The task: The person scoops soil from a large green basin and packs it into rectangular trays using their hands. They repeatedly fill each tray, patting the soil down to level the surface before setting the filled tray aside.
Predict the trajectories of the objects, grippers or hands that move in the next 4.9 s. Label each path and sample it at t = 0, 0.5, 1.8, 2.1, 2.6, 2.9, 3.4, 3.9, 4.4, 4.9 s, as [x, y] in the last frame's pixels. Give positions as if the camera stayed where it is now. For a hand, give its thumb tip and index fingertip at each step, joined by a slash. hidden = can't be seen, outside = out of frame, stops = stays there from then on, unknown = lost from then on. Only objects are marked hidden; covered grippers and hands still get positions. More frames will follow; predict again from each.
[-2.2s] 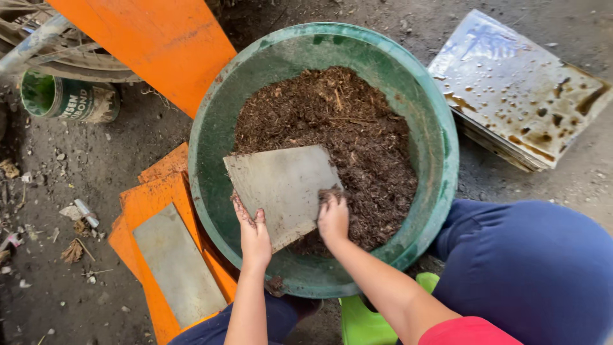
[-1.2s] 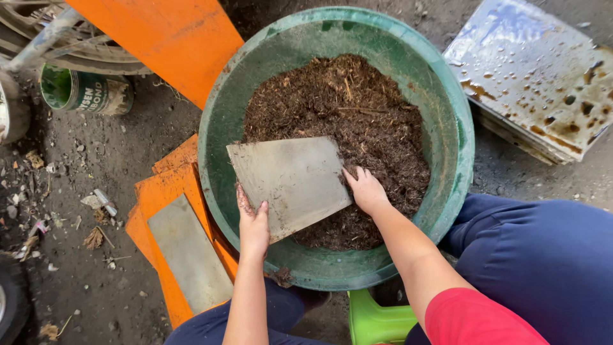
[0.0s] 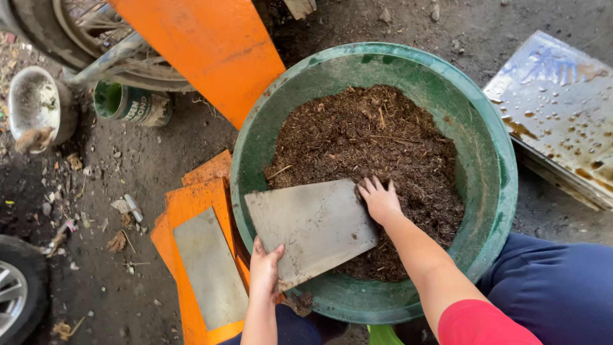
rectangular metal sheet: [311, 230] [325, 207] [328, 220] [328, 219] [330, 237] [327, 233] [320, 232] [319, 235] [321, 233] [321, 230]
left hand: [283, 247]/[263, 232] [301, 235]/[304, 209] [286, 241]/[296, 225] [286, 249]/[299, 228] [281, 261]/[293, 248] [283, 255]/[293, 240] [279, 250]/[274, 236] [272, 248]/[269, 232] [275, 245]/[272, 231] [283, 240]/[271, 230]
right hand: [372, 201]/[359, 184] [403, 242]/[389, 218] [348, 234]/[350, 202] [326, 254]/[327, 230] [363, 189]/[360, 176] [345, 223]/[345, 209] [341, 243]/[336, 233] [310, 199]/[311, 190] [304, 197]/[299, 188] [356, 176]/[355, 166]

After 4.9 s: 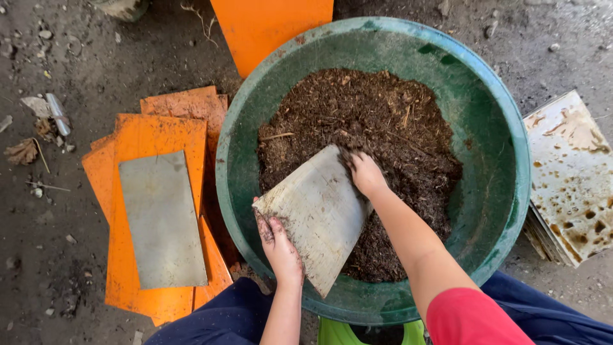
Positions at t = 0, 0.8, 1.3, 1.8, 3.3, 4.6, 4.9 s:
rectangular metal sheet: [316, 217] [325, 212] [327, 231] [332, 213] [318, 217] [374, 177] [381, 209]
left hand: [273, 217]/[258, 201] [276, 204]/[274, 192] [297, 208]/[300, 193] [284, 206]/[293, 182] [276, 226]/[267, 213] [350, 221]/[372, 187] [357, 221]/[367, 196]
right hand: [349, 164]/[351, 154] [387, 255]/[384, 233] [352, 245]/[355, 214] [300, 211]/[295, 192] [360, 182]/[362, 168] [395, 205]/[393, 195] [400, 202]/[396, 191]

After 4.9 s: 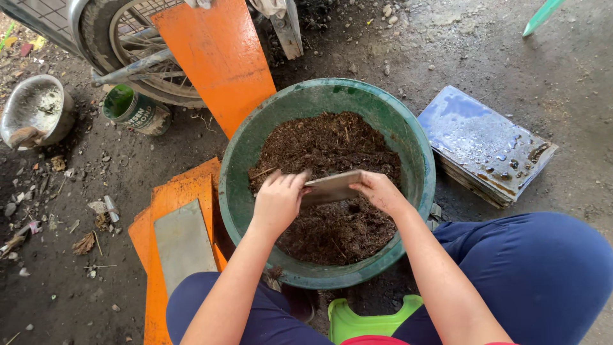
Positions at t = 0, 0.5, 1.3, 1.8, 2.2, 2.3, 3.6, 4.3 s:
rectangular metal sheet: [331, 188] [298, 219] [292, 226] [292, 223] [300, 223] [300, 223] [289, 226] [287, 222]
left hand: [307, 190]/[307, 170] [266, 217]/[260, 219] [260, 223]/[253, 218] [253, 215]/[256, 220] [260, 212]/[262, 220] [267, 212]/[263, 217] [270, 214]/[257, 215] [267, 230]/[254, 214]
right hand: [352, 186]/[348, 181] [359, 258]/[356, 220] [298, 216]/[299, 195] [317, 208]/[326, 204] [284, 186]/[292, 175] [296, 179]/[311, 173] [291, 186]/[287, 178] [339, 205]/[341, 201]

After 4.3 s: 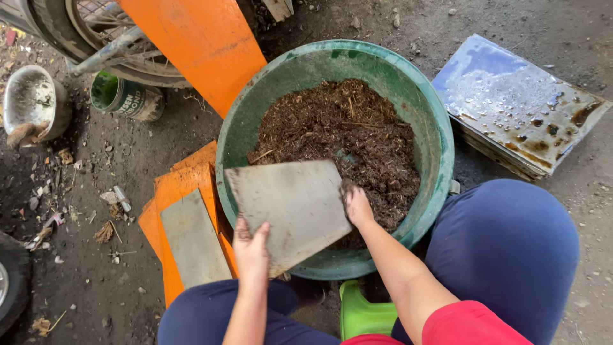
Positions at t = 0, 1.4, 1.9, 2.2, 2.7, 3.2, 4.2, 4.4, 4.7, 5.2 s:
rectangular metal sheet: [289, 211] [216, 227] [204, 229] stops
left hand: [266, 225]/[253, 207] [193, 277]/[204, 285] [150, 267]/[146, 268] [262, 168]/[245, 128] [276, 201]/[268, 175] [272, 200]/[266, 174] [277, 197]/[271, 172] [276, 201]/[268, 176] [281, 220]/[272, 209] [288, 268]/[276, 257]
right hand: [346, 185]/[349, 180] [370, 189]/[361, 177] [363, 152]/[371, 153] [361, 184]/[355, 158] [572, 135]/[560, 129] [561, 155]/[554, 153] [556, 153]/[555, 161] [556, 151]/[555, 163] [562, 149]/[561, 163] [557, 144]/[552, 164]

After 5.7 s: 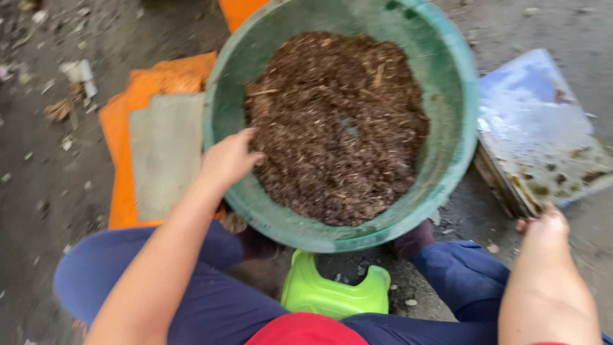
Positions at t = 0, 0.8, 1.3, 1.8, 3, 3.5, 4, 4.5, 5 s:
rectangular metal sheet: [541, 132] [573, 111] outside [283, 100] [302, 168] [293, 172] [305, 167] [302, 171] [293, 171]
left hand: [260, 158]/[251, 130] [194, 137]/[185, 112] [255, 100]/[251, 75] [222, 84]/[230, 80] [273, 152]/[269, 149] [252, 154]/[254, 148] [256, 144]/[265, 137] [265, 153]/[265, 143] [254, 155]/[250, 142]
right hand: [553, 189]/[543, 201] outside outside [377, 135]/[376, 134] [300, 160]/[313, 132] [325, 146]/[336, 142] [281, 145]/[284, 134] [278, 121]/[285, 112] [284, 114]/[288, 108]

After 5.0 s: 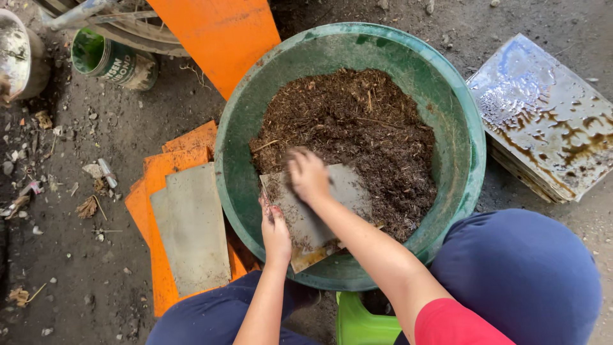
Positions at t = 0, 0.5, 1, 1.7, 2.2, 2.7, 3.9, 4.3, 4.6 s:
rectangular metal sheet: [314, 213] [319, 205] [329, 201] [318, 202] [311, 214] [309, 221] [301, 221] stops
left hand: [274, 208]/[267, 195] [264, 196]/[272, 180] [268, 193]/[281, 175] [252, 204]/[260, 184] [275, 211]/[276, 213] [276, 228]/[275, 224] [258, 231]/[249, 228] [264, 228]/[256, 226] [265, 227]/[257, 223]
right hand: [291, 161]/[293, 153] [316, 196]/[317, 177] [296, 190]/[305, 178] [301, 240]/[304, 218] [368, 207]/[377, 194] [382, 202]/[379, 183] [340, 168]/[337, 155] [364, 186]/[359, 171] [351, 195]/[353, 183]

